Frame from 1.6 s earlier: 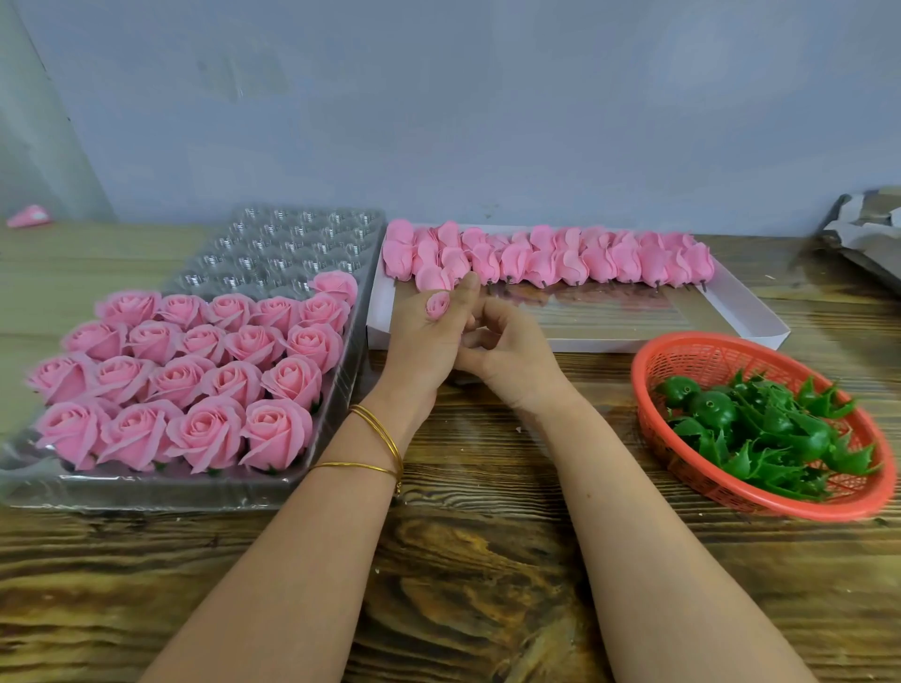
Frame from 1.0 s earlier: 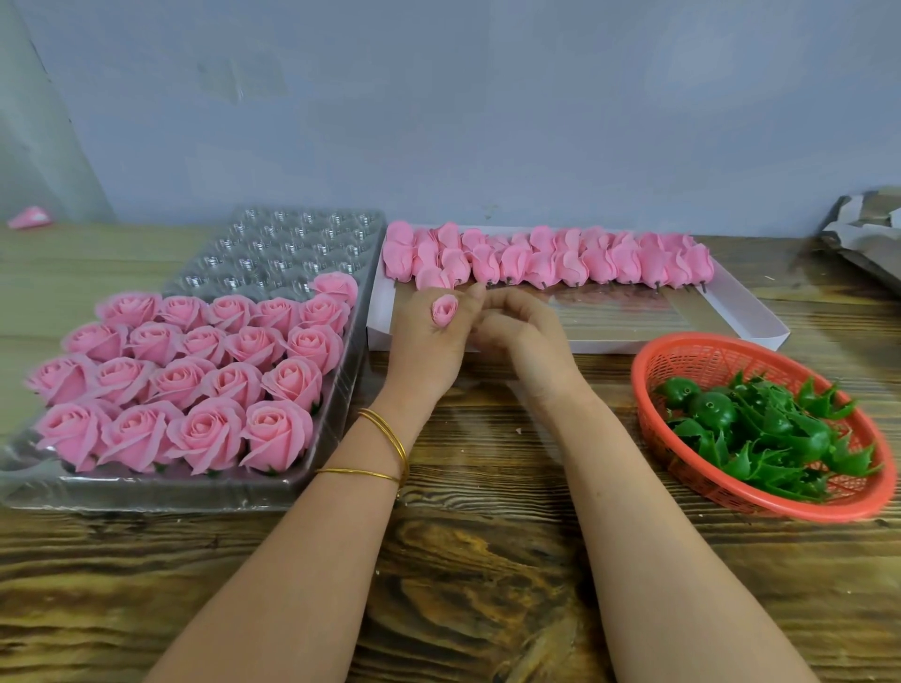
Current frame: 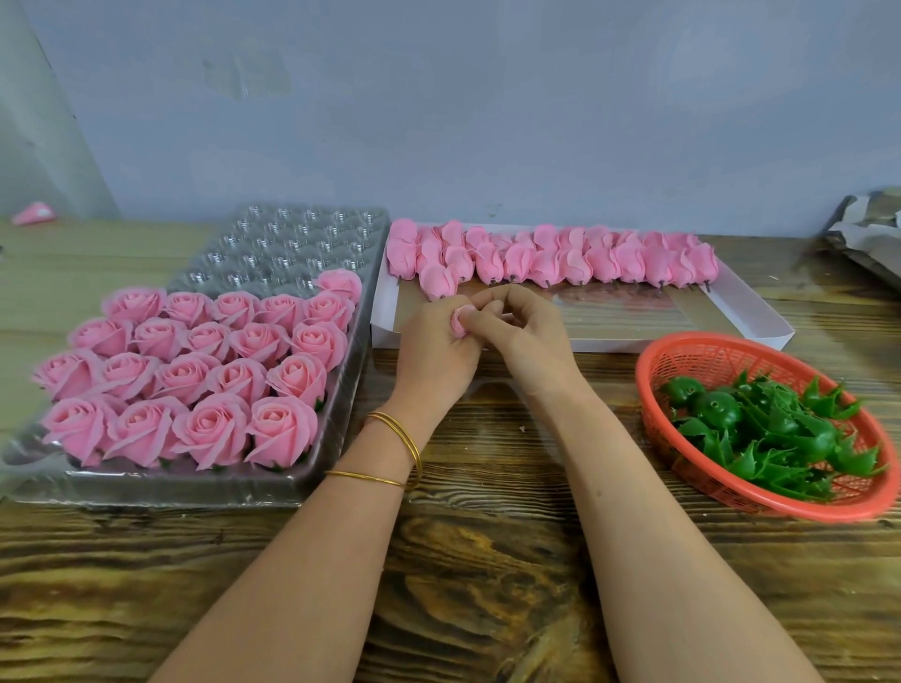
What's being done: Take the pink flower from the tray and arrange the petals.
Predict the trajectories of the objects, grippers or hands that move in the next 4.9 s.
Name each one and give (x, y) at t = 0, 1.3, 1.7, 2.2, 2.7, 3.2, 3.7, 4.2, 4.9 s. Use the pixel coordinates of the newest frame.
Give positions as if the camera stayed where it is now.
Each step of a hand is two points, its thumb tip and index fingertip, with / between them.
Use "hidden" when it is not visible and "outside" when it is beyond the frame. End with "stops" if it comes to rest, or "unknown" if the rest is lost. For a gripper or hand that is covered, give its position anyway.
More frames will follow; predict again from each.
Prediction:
pink artificial rose: (460, 323) (450, 305) (450, 310) (447, 305) (445, 309) (448, 307) (448, 310) stops
left hand: (494, 305)/(482, 347) (494, 280)/(508, 306) (498, 283)/(498, 321) (479, 269)/(492, 318) (489, 278)/(490, 323) (487, 271)/(507, 304) (487, 276)/(479, 328) (487, 275)/(500, 309) (484, 285)/(477, 329)
right hand: (457, 318)/(463, 315) (452, 355)/(450, 316) (455, 360)/(445, 327) (447, 355)/(456, 327) (449, 350)/(436, 317) (450, 350)/(449, 315) (450, 354)/(442, 325) (451, 354)/(447, 318) (482, 314)/(475, 305)

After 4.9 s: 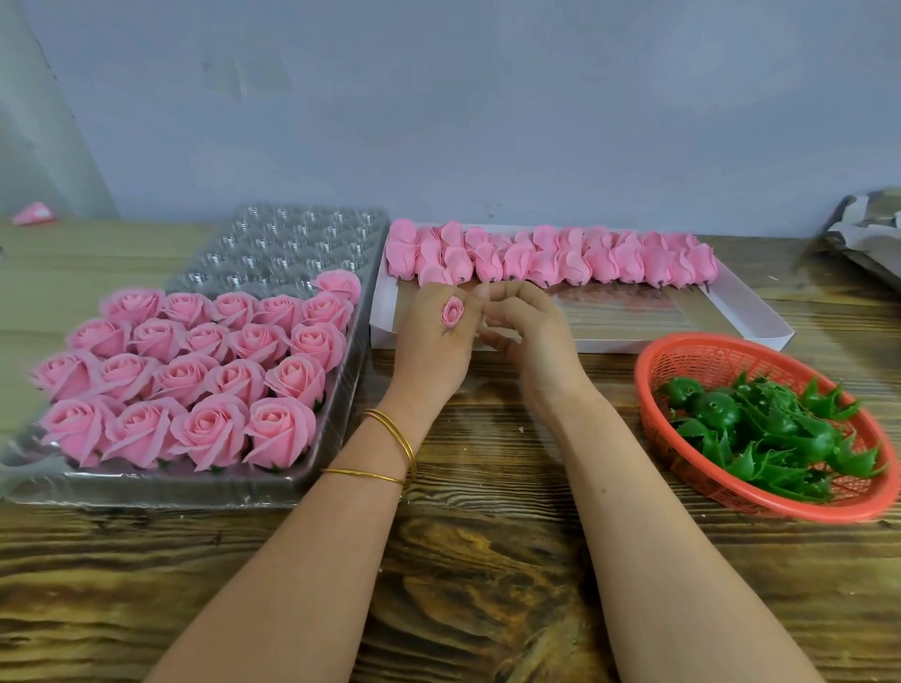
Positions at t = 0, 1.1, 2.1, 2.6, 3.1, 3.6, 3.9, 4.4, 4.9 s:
pink artificial rose: (452, 313) (460, 324) (464, 329) (437, 306) (442, 304) stops
left hand: (483, 285)/(476, 329) (495, 302)/(511, 305) (495, 308)/(483, 348) (468, 272)/(484, 307) (486, 276)/(496, 305) (478, 265)/(472, 319) (473, 262)/(481, 313) (478, 271)/(471, 320) (486, 272)/(490, 303)
right hand: (480, 314)/(474, 305) (458, 325)/(458, 316) (463, 332)/(455, 315) (439, 362)/(454, 316) (442, 348)/(445, 314) (443, 358)/(435, 318) (444, 352)/(451, 327) (444, 345)/(434, 318) (445, 346)/(444, 317)

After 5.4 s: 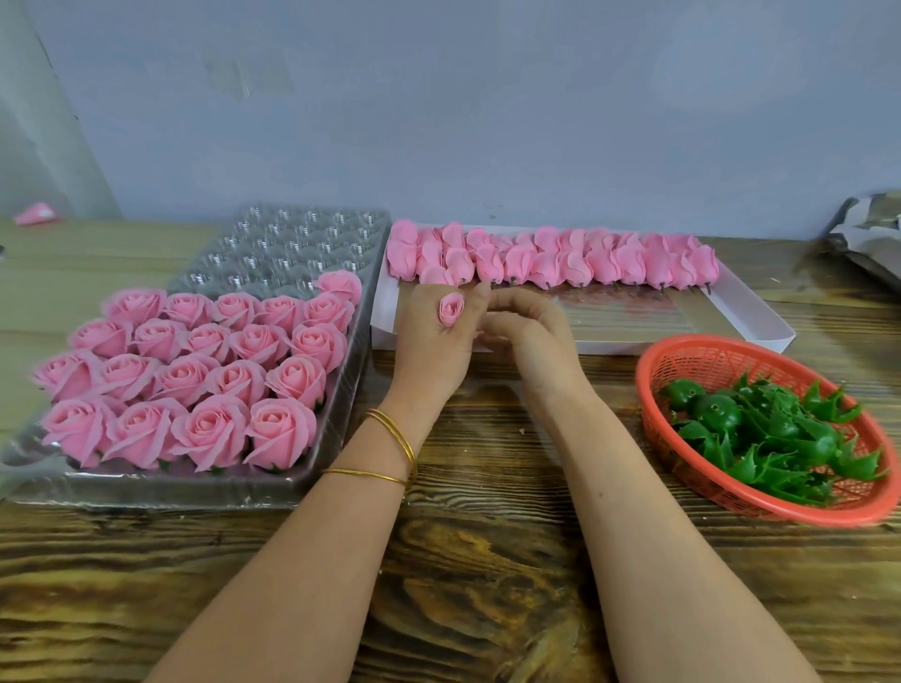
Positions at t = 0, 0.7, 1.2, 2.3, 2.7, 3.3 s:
pink artificial rose: (450, 310) (461, 326) (462, 327) (438, 304) stops
left hand: (486, 280)/(479, 317) (497, 300)/(493, 335) (493, 296)/(490, 336) (477, 279)/(467, 304) (465, 269)/(470, 316) (476, 274)/(463, 313)
right hand: (476, 327)/(465, 313) (460, 313)/(471, 310) (460, 314)/(472, 310) (444, 348)/(434, 319) (439, 358)/(439, 323) (449, 343)/(437, 311)

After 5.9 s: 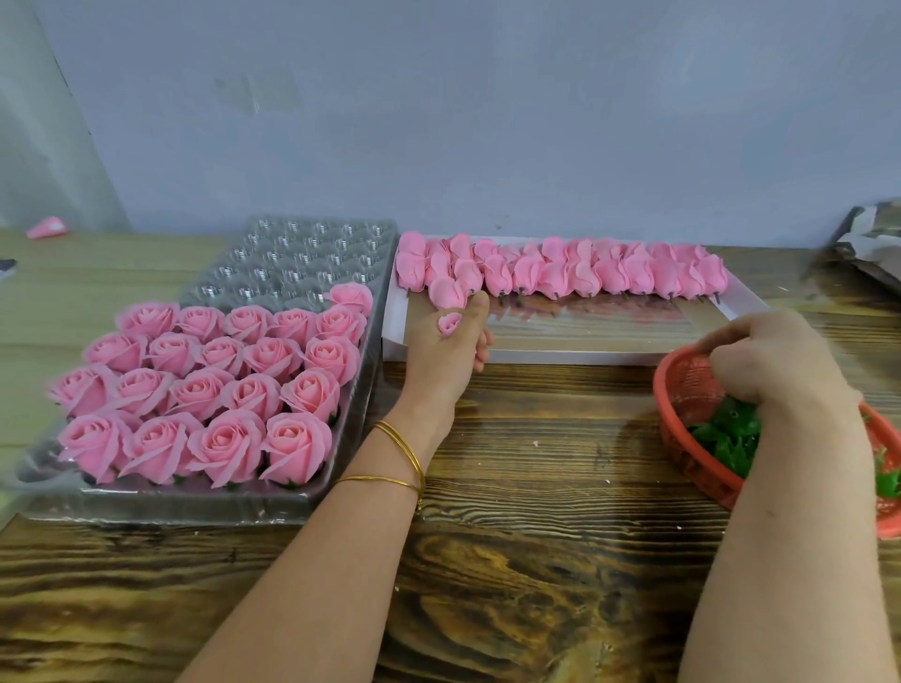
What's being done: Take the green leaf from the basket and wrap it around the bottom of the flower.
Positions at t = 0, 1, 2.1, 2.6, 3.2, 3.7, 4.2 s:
green plastic leaf calyx: hidden (514, 304) (473, 348) (475, 342) (476, 343) (469, 341) (467, 338)
left hand: (478, 291)/(479, 323) (468, 285)/(482, 336) (446, 272)/(483, 312) (450, 275)/(493, 309) (454, 274)/(495, 308) (456, 276)/(497, 303) (470, 281)/(499, 299)
right hand: (715, 358)/(686, 338) (517, 321)/(513, 281) (474, 367)/(466, 330) (462, 363)/(467, 337) (481, 355)/(463, 334) (471, 349)/(466, 325) (464, 361)/(462, 326)

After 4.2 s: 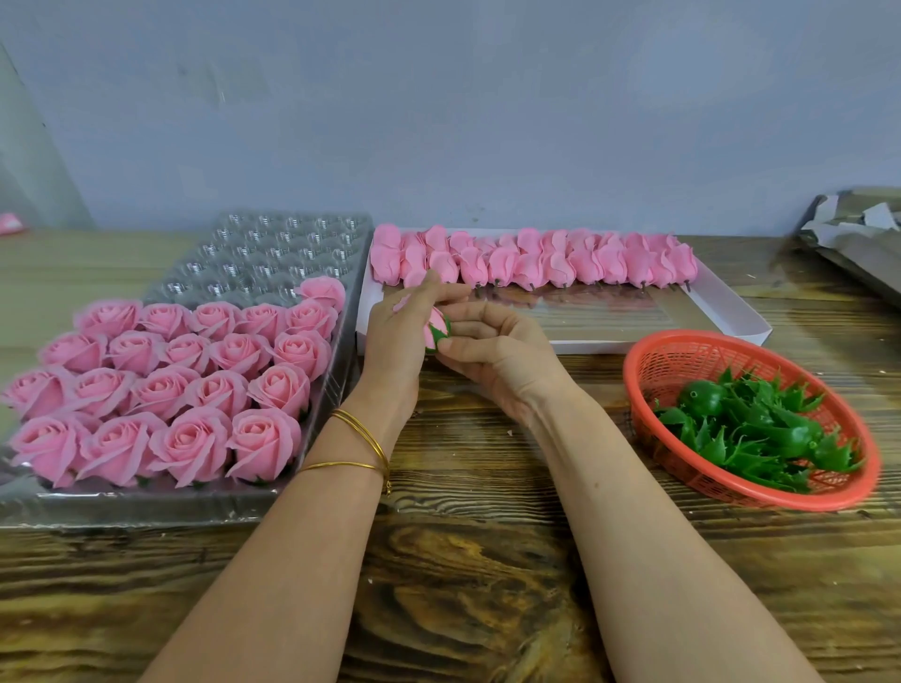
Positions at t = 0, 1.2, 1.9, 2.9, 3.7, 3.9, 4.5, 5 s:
pink artificial rose: (429, 324) (458, 295) (431, 306) (458, 324) (450, 326) (453, 327) (467, 334) (462, 333)
left hand: (441, 272)/(470, 290) (497, 297)/(476, 296) (480, 312)/(474, 303) (495, 320)/(490, 333) (486, 317)/(501, 320) (491, 321)/(499, 330) (495, 354)/(504, 346) (493, 345)/(498, 336)
right hand: (437, 352)/(435, 318) (447, 321)/(450, 310) (429, 354)/(468, 301) (464, 297)/(460, 297) (442, 297)/(415, 313) (462, 283)/(416, 292) (455, 319)/(424, 309) (475, 296)/(452, 314)

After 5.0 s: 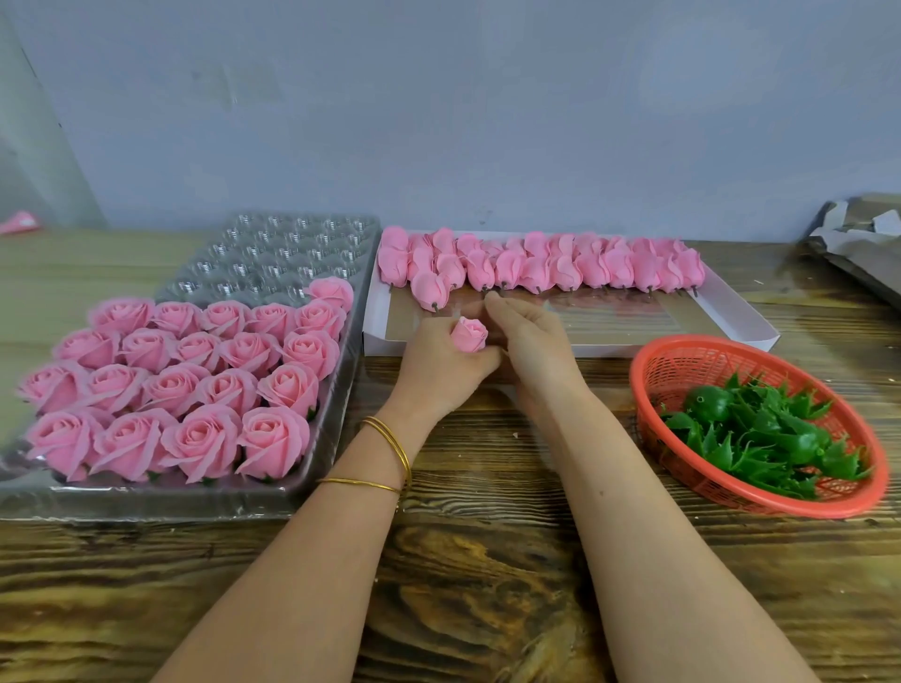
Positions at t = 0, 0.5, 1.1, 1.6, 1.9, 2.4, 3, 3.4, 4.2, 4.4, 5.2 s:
left hand: (500, 348)/(504, 339) (483, 344)/(495, 358) (479, 332)/(488, 356) (512, 358)/(520, 350) (519, 377)/(515, 369) (515, 383)/(503, 365) (517, 391)/(527, 369) (504, 369)/(514, 350) (481, 323)/(492, 346) (482, 323)/(491, 350) (495, 364)/(498, 351)
right hand: (482, 298)/(459, 316) (447, 316)/(460, 360) (432, 337)/(430, 325) (480, 313)/(446, 306) (480, 291)/(457, 308) (451, 330)/(433, 324) (459, 359)/(431, 330) (473, 280)/(454, 295) (428, 318)/(420, 321) (421, 327)/(420, 319) (484, 290)/(463, 289)

